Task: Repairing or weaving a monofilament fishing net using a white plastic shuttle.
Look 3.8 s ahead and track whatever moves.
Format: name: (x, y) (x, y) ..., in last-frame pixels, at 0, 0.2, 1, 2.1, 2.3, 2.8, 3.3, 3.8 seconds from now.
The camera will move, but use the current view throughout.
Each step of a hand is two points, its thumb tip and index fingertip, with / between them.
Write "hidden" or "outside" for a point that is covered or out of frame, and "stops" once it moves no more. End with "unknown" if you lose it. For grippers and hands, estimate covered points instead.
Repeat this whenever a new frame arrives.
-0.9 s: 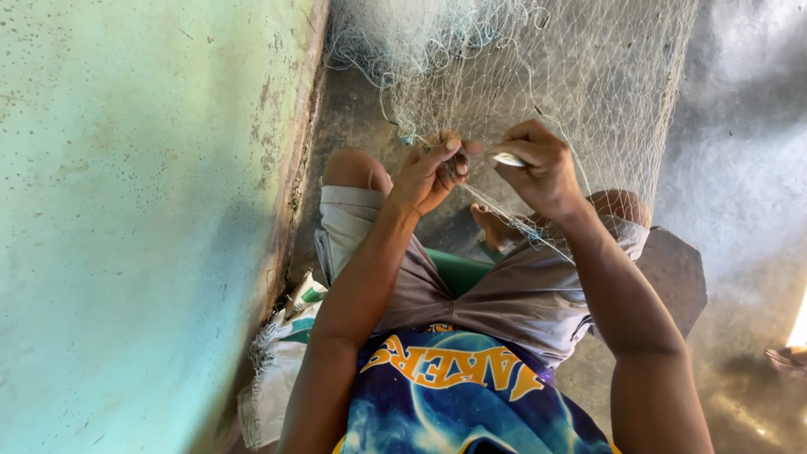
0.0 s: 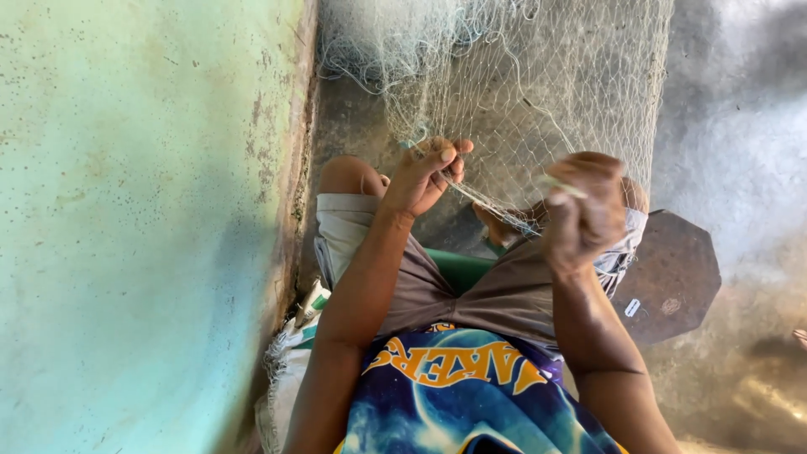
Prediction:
white plastic netting shuttle: (565, 188) (593, 171) (465, 203) (475, 164) (478, 142) (555, 133) (638, 70) (654, 65)
right hand: (555, 189)/(547, 178) (593, 173)/(577, 154) (474, 186)/(463, 183) (480, 169)/(487, 157) (485, 152)/(491, 136) (561, 135)/(541, 135) (642, 62)/(622, 65) (660, 53)/(636, 59)

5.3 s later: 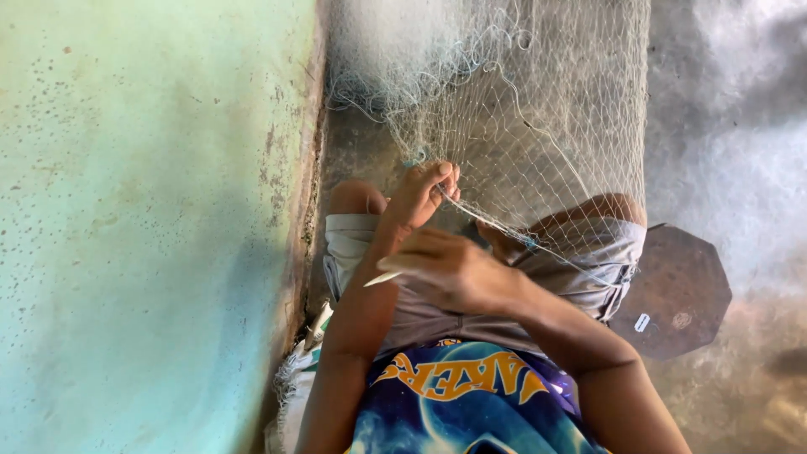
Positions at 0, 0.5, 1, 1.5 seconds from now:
white plastic netting shuttle: (388, 276) (485, 201) (478, 150) (471, 167)
monofilament fishing net: (523, 113) (520, 110) (521, 101) (517, 96)
left hand: (449, 167)/(449, 189) (444, 169)/(441, 179) stops
right hand: (400, 271)/(388, 263) (491, 214)/(478, 202) (490, 146)/(487, 143) (474, 162)/(469, 161)

